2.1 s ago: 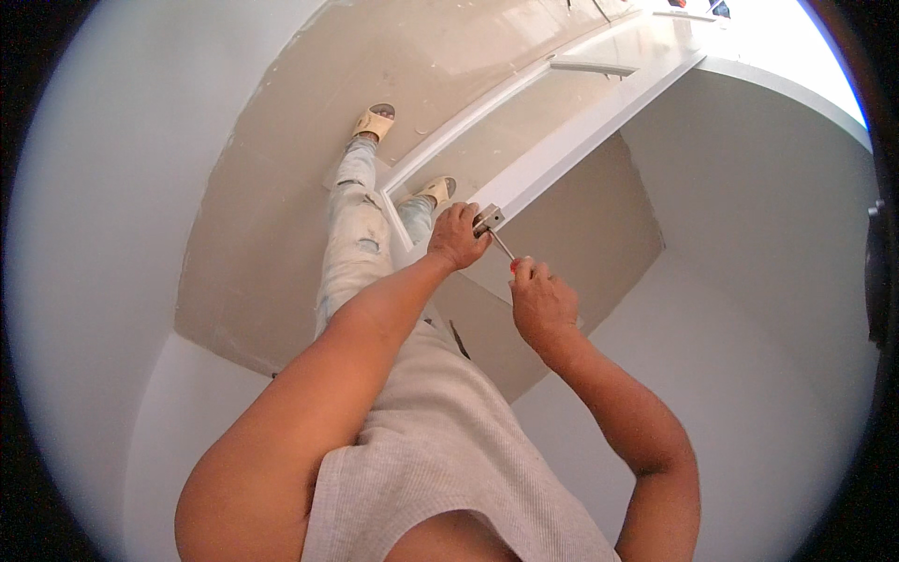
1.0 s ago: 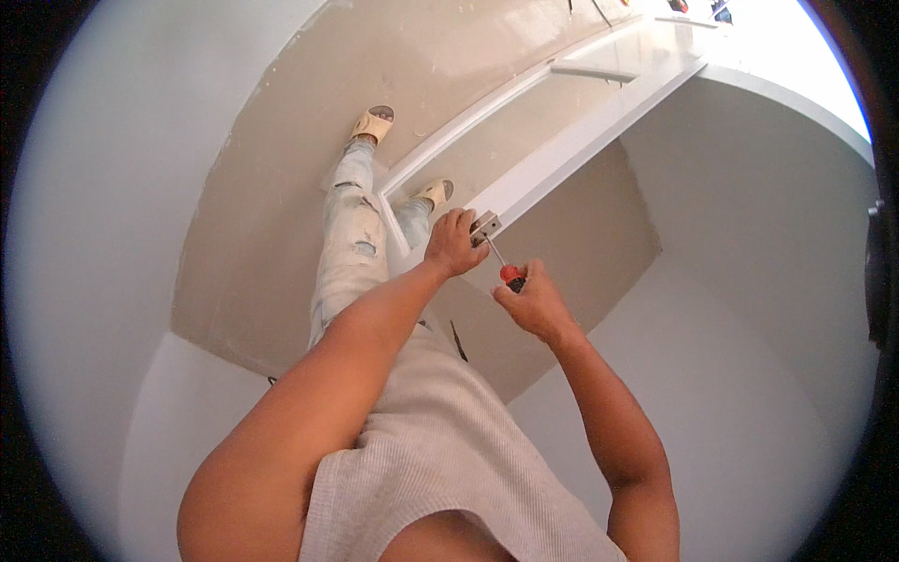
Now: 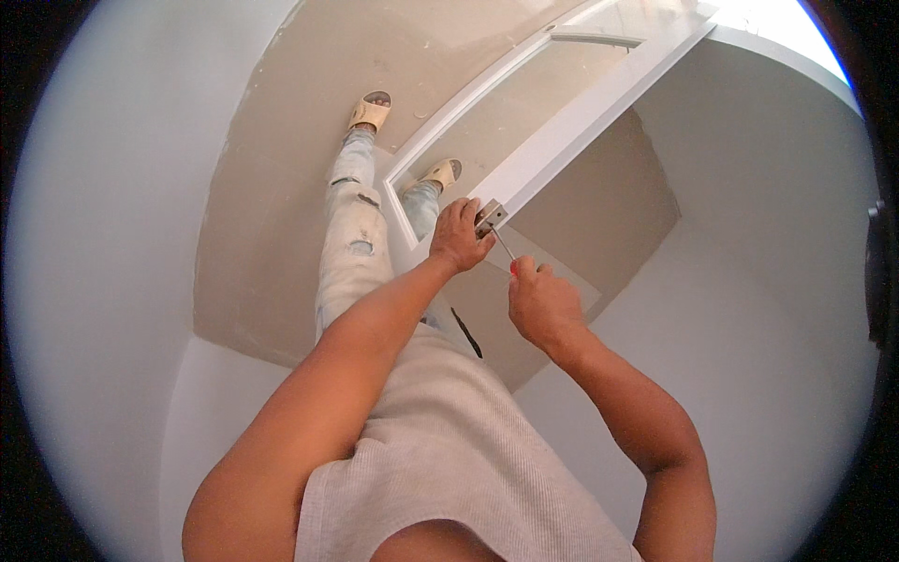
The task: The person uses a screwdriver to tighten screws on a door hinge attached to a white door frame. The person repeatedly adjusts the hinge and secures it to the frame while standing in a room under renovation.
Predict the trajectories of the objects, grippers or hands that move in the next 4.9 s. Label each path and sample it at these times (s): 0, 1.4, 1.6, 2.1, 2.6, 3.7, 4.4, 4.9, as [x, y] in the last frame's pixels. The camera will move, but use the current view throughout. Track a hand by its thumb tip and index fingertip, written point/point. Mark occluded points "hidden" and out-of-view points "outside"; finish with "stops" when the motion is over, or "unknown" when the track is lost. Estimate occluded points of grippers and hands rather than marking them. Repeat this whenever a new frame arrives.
red and black screwdriver: [514, 264] [432, 343] [445, 338] [432, 343] [434, 344] [447, 334] [554, 280] [527, 266]
metal door hinge: [490, 218] [474, 209] [466, 201] [485, 215] [472, 207] [483, 228] [502, 224] [501, 226]
left hand: [490, 237]/[475, 200] [455, 197]/[445, 194] [446, 191]/[437, 176] [460, 213]/[453, 197] [456, 181]/[446, 182] [463, 193]/[452, 190] [474, 240]/[461, 196] [491, 270]/[472, 209]
right hand: [520, 283]/[528, 271] [436, 343]/[429, 350] [447, 340]/[438, 344] [435, 343]/[427, 345] [437, 345]/[428, 350] [452, 339]/[444, 342] [548, 282]/[549, 269] [502, 251]/[518, 246]

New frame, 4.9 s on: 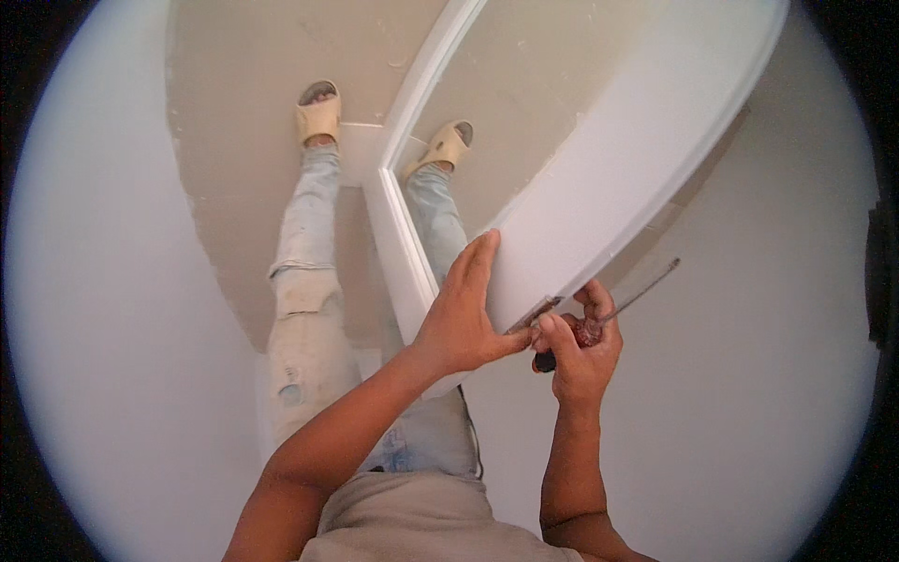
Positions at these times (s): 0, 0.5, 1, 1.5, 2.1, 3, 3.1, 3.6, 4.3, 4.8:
red and black screwdriver: [590, 329] [621, 329] [612, 331] [604, 332] [556, 288] [468, 374] [475, 382] [426, 383] hidden hidden
metal door hinge: [532, 316] [538, 340] [536, 350] [522, 324] [540, 305] [547, 322] [547, 322] [547, 322] hidden hidden
left hand: [535, 334]/[485, 232] [520, 362]/[501, 238] [535, 351]/[496, 237] [536, 343]/[496, 238] [496, 322]/[460, 247] [310, 307]/[281, 242] [253, 305]/[227, 245] [121, 277]/[107, 242] unknown
right hand: [547, 315]/[574, 282] [572, 336]/[605, 312] [558, 347]/[604, 324] [553, 331]/[577, 327] [528, 285]/[539, 267] [468, 365]/[463, 367] [480, 369]/[472, 372] [423, 385]/[413, 377] unknown

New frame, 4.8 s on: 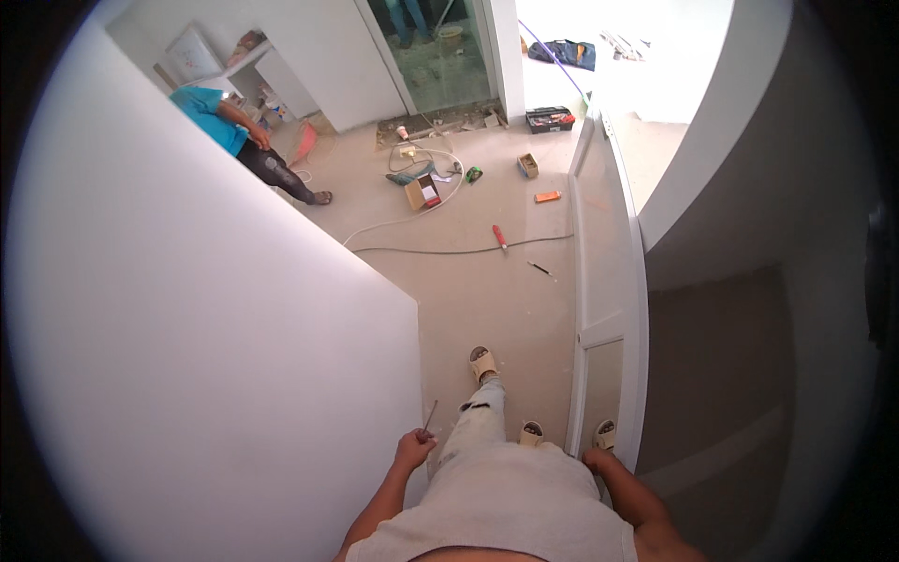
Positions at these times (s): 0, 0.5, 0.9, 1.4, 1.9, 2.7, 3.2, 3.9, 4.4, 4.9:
red and black screwdriver: [424, 433] [409, 307] [426, 321] [436, 332] [457, 323] [424, 198] [479, 182] [518, 117] [548, 101] hidden
left hand: [436, 438]/[429, 436] [420, 316]/[416, 316] [436, 331]/[432, 331] [449, 342]/[444, 346] [470, 330]/[465, 333] [436, 202]/[430, 206] [480, 183]/[478, 186] [501, 115]/[499, 111] [436, 105]/[429, 109] [477, 92]/[475, 95]
right hand: [579, 466]/[584, 461] [635, 336]/[659, 331] [623, 332]/[641, 332] [627, 316]/[641, 320] [631, 254]/[640, 257] [598, 213]/[600, 225] [577, 176]/[579, 185] [535, 122]/[533, 126] [532, 110]/[536, 114] [576, 87]/[576, 96]

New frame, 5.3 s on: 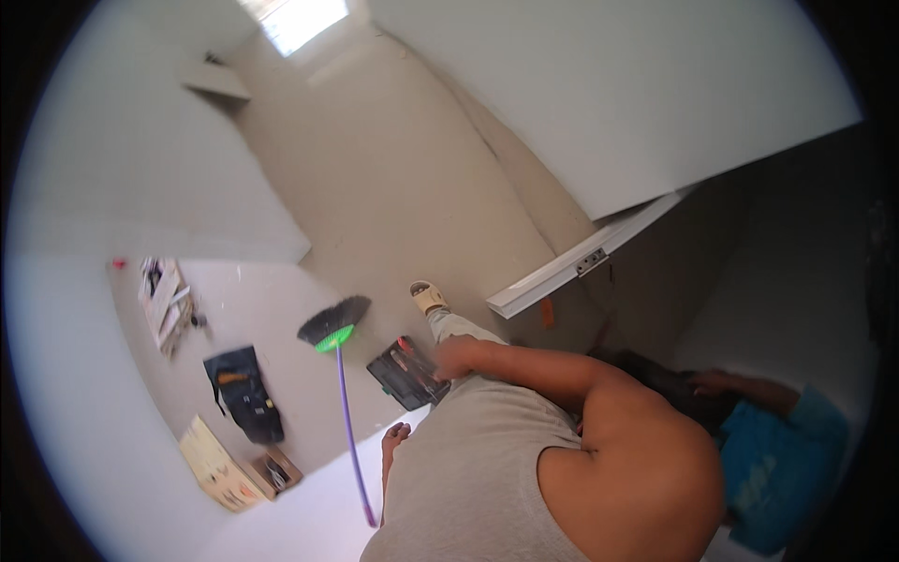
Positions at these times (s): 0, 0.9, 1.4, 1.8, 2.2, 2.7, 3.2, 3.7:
left hand: [402, 426]/[396, 422] [313, 230]/[315, 240] [281, 112]/[283, 122] [283, 80]/[284, 87] [269, 39]/[269, 46] outside outside outside
right hand: [439, 375]/[445, 362] [427, 158]/[441, 157] [382, 26]/[390, 33] outside outside outside outside outside

